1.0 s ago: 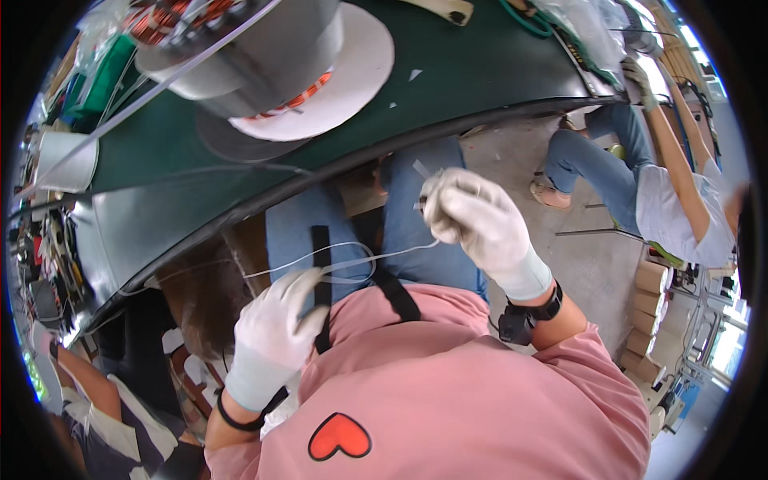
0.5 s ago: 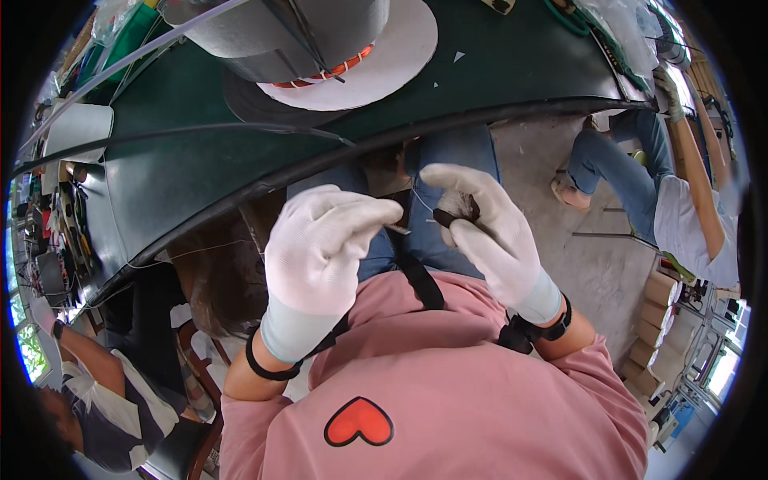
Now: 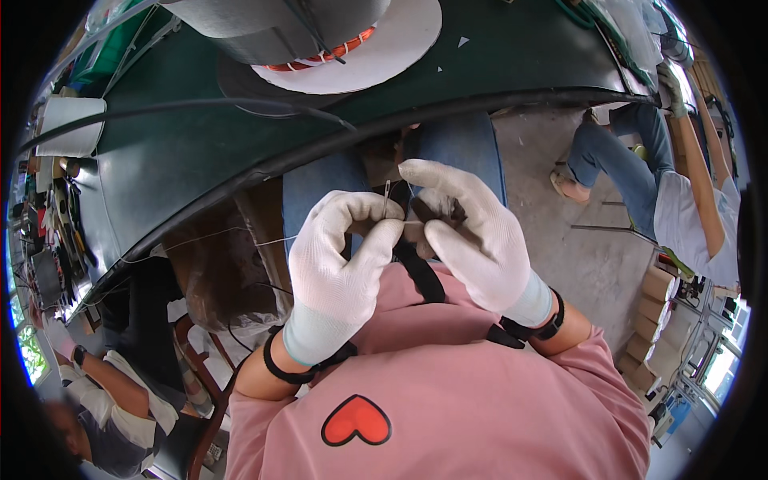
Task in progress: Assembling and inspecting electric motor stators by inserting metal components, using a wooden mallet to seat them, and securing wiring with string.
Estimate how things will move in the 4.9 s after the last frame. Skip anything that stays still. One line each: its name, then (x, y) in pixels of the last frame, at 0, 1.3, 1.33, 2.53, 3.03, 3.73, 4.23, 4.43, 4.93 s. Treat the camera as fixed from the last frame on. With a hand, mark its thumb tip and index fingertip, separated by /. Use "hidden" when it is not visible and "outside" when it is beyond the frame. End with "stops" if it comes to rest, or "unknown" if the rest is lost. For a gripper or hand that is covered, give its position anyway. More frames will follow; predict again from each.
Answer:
white lacing string: (410, 221) (300, 235) (300, 236) (371, 250) (175, 235) (208, 234) (214, 261) (264, 213) (396, 175)
thin metal lacing needle: (386, 198) (422, 226) (422, 226) hidden hidden hidden hidden hidden hidden
left hand: (388, 225)/(386, 217) (408, 254)/(415, 222) (407, 253)/(414, 223) (238, 298)/(238, 293) (40, 191)/(48, 151) unknown
right hand: (432, 235)/(406, 180) (427, 224)/(419, 207) (428, 223)/(419, 208) (646, 178)/(623, 170) (668, 218)/(654, 203) (607, 295)/(596, 296) (659, 316)/(654, 314) (676, 304)/(675, 299) (566, 50)/(562, 53)

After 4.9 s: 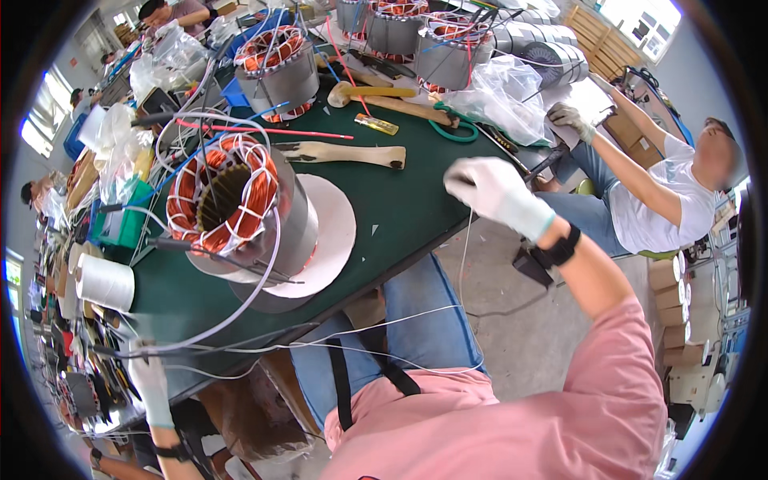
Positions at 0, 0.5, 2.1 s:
white lacing string: (360, 329) (357, 333) (282, 356)
green-handled scissors: (454, 122) hidden (442, 346)
wooden-handled mallet: (396, 104) (384, 123) (363, 133)
left hand: (147, 348)/(147, 343) (189, 378)/(185, 371) (217, 391)/(211, 390)
right hand: (456, 182)/(457, 182) (448, 125)/(439, 118) (452, 331)/(424, 351)

